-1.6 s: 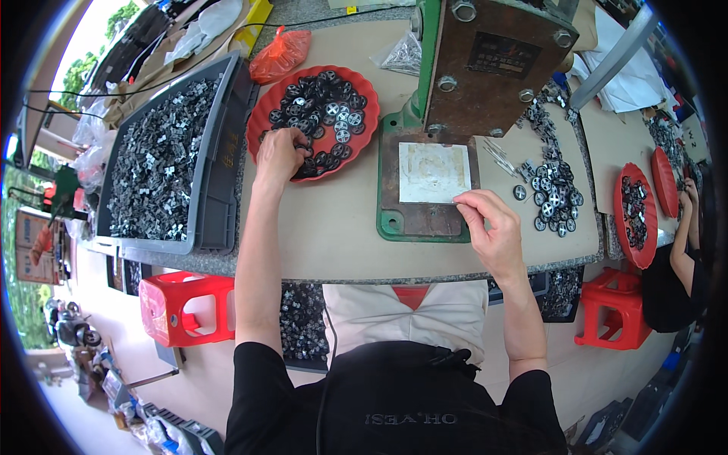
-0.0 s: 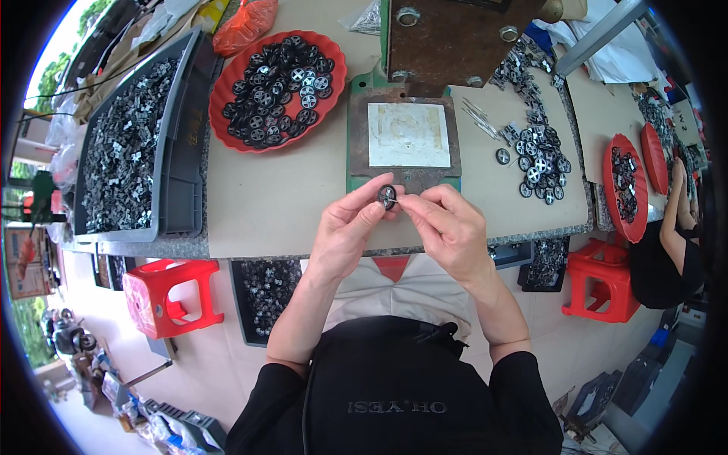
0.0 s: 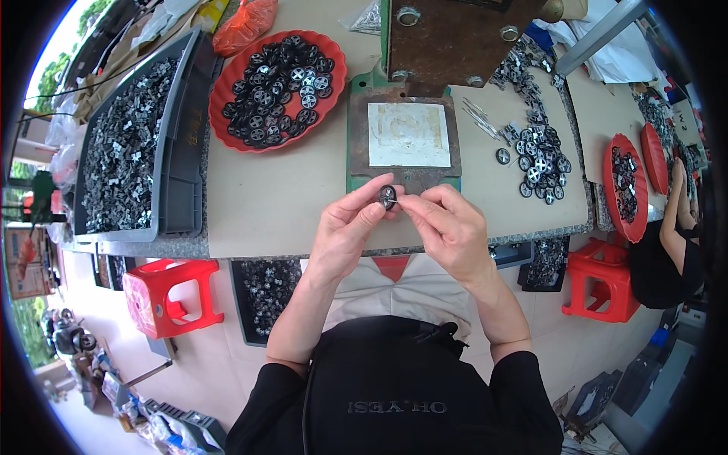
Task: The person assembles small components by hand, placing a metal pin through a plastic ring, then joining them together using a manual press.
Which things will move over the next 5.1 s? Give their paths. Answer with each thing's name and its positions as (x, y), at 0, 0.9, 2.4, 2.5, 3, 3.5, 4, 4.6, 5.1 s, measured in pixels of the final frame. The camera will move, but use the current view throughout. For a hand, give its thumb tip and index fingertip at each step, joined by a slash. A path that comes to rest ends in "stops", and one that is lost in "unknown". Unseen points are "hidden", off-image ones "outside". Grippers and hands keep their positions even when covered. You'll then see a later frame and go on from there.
black spoked toy wheel: (387, 197) (396, 206) (397, 220) (395, 220) (392, 225) (401, 225) (410, 226) (406, 231) (407, 236)
thin metal axle pin: (394, 200) (404, 206) (416, 220) (414, 220) (412, 225) (421, 223) (432, 223) (426, 225) (427, 229)
small gray toy chassis: hidden hidden hidden hidden hidden (518, 119) (461, 211) (453, 210) (452, 217)
left hand: (378, 206)/(387, 175) (397, 218)/(402, 187) (397, 227)/(402, 203) (396, 226)/(400, 202) (393, 231)/(397, 207) (401, 231)/(403, 206) (416, 238)/(414, 213) (412, 241)/(410, 212) (411, 243)/(411, 213)
right hand: (414, 211)/(407, 197) (429, 216)/(421, 205) (505, 160)/(504, 150) (503, 161)/(502, 151) (506, 115)/(503, 103) (512, 138)/(513, 120) (466, 219)/(459, 204) (453, 225)/(452, 205) (456, 229)/(451, 212)

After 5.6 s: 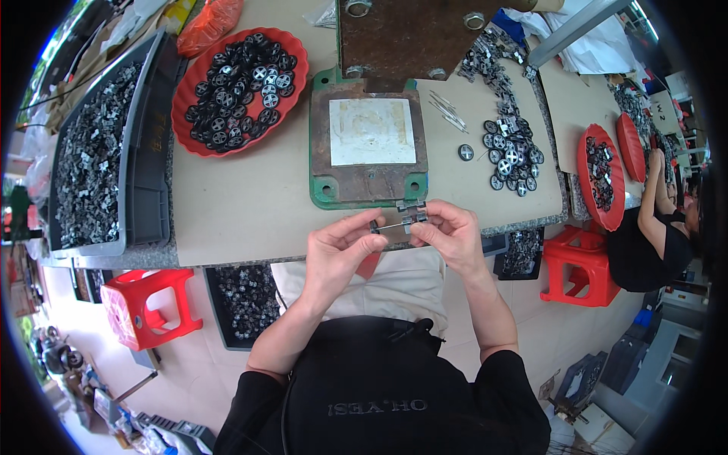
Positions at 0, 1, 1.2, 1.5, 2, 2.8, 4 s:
thin metal axle pin: (391, 226) (406, 230) (400, 225) (394, 223) (397, 226) (396, 224) hidden
black spoked toy wheel: (465, 152) (465, 152) (465, 152) (465, 152) (463, 152) (411, 221) (405, 226)
small gray toy chassis: (412, 216) (399, 225) (391, 223) (384, 222) stops
left hand: (381, 242)/(376, 213) (390, 239)/(391, 214) (380, 229)/(386, 214) (371, 223)/(381, 218) (369, 227)/(381, 218) (382, 233)/(384, 213) (386, 237)/(385, 217)
right hand: (414, 227)/(409, 212) (402, 237)/(406, 218) (404, 241)/(404, 220) (477, 166)/(476, 157) (465, 160)/(467, 142) (417, 233)/(406, 207) (402, 246)/(397, 211)

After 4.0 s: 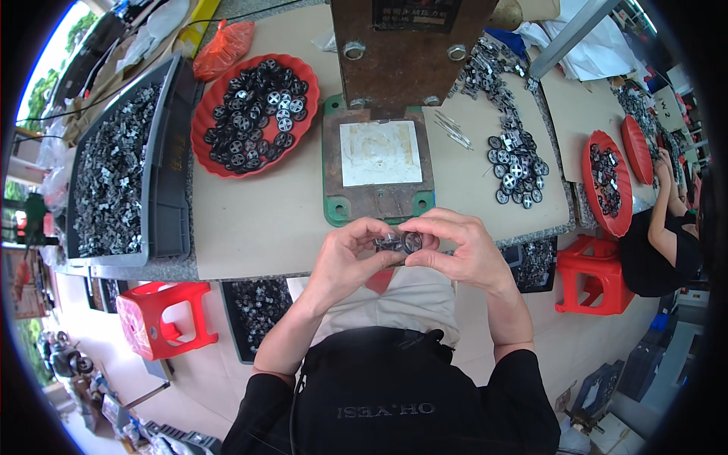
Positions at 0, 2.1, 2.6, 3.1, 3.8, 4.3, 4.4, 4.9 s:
black spoked toy wheel: (378, 243) hidden hidden (346, 190) hidden hidden hidden hidden
black spoked toy wheel: (412, 241) (389, 130) (383, 137) (367, 187) hidden hidden hidden hidden
small gray toy chassis: (391, 242) (379, 137) (374, 143) (357, 190) (616, 148) hidden hidden hidden
metal press lever with red knob: hidden hidden (615, 128) outside hidden hidden hidden hidden
left hand: (395, 253)/(394, 234) (386, 148)/(368, 133) (381, 147)/(362, 132) (360, 203)/(353, 180) (282, 130)/(270, 122) (285, 139)/(272, 137) (281, 143)/(268, 140) (272, 144)/(265, 138)

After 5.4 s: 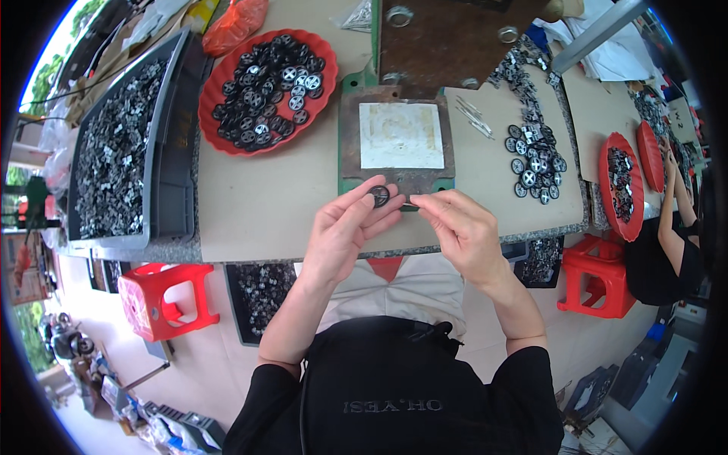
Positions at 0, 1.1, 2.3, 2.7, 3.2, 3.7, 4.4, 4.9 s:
black spoked toy wheel: (379, 196) (389, 214) (396, 218) (396, 223) (393, 231) (388, 232) (390, 243) (390, 244)
thin metal axle pin: (407, 204) (396, 214) (417, 217) (413, 216) (411, 223) (411, 227) (421, 234) (419, 236)
black spoked toy wheel: (518, 166) (518, 166) (518, 166) (517, 165) (487, 160) stops
small gray toy chassis: hidden hidden hidden hidden (472, 75) (471, 174) (444, 230) (436, 232)
left hand: (367, 196)/(379, 179) (388, 224)/(391, 194) (396, 226)/(402, 202) (395, 226)/(401, 206) (396, 232)/(402, 219) (400, 233)/(402, 224) (404, 241)/(409, 232) (404, 243)/(407, 232)
right hand: (427, 216)/(417, 196) (428, 228)/(408, 208) (456, 209)/(456, 184) (517, 153)/(523, 138) (470, 84)/(471, 66) (479, 182)/(470, 163) (451, 233)/(440, 224) (441, 234)/(431, 221)

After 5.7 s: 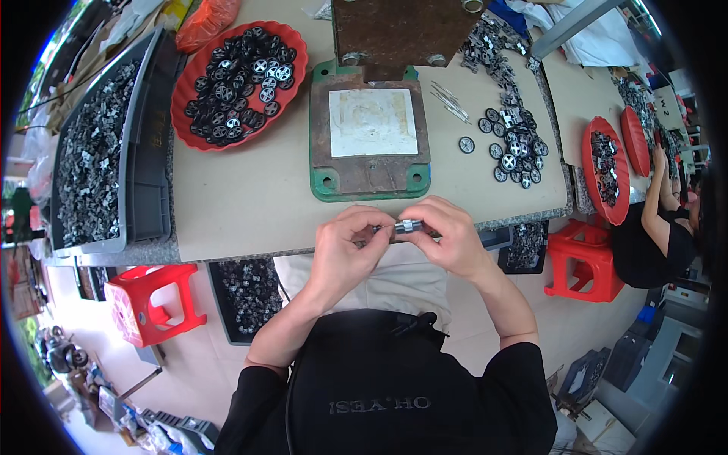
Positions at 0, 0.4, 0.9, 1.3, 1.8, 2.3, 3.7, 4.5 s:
thin metal axle pin: (388, 226) hidden hidden hidden (405, 211) (403, 212) (406, 222) hidden
black spoked toy wheel: (466, 144) (466, 144) (466, 144) (466, 144) (466, 144) (462, 152) (414, 219) (410, 215)
small gray toy chassis: (408, 226) (402, 225) (400, 223) (402, 228) (390, 218) (391, 222) stops
left hand: (383, 230)/(390, 219) (394, 236)/(394, 203) (391, 230)/(394, 202) (396, 239)/(399, 208) (388, 223)/(390, 198) (383, 220)/(393, 210) (386, 231)/(390, 217) (393, 232)/(394, 212)
right hand: (404, 231)/(408, 217) (396, 237)/(400, 226) (404, 237)/(404, 214) (406, 235)/(401, 219) (418, 230)/(411, 192) (459, 158)/(462, 140) (424, 223)/(417, 197) (408, 231)/(405, 200)

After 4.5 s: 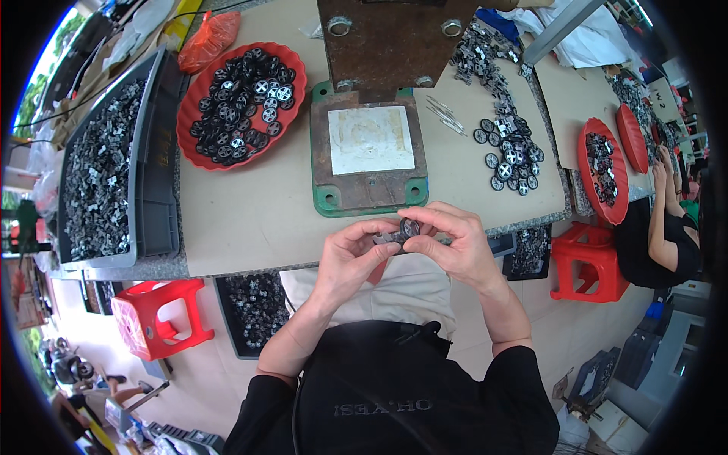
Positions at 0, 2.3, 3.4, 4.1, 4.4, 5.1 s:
black spoked toy wheel: hidden hidden (375, 219) (372, 219) (371, 220) (391, 198)
black spoked toy wheel: (409, 227) (374, 126) (363, 184) (401, 207) (406, 212) (427, 194)
small gray toy chassis: (390, 237) (372, 132) (374, 198) (394, 218) (389, 217) (408, 197)
left hand: (394, 244)/(395, 225) (377, 139)/(364, 123) (373, 204)/(376, 193) (395, 227)/(397, 216) (386, 222)/(389, 208) (393, 223)/(376, 180)

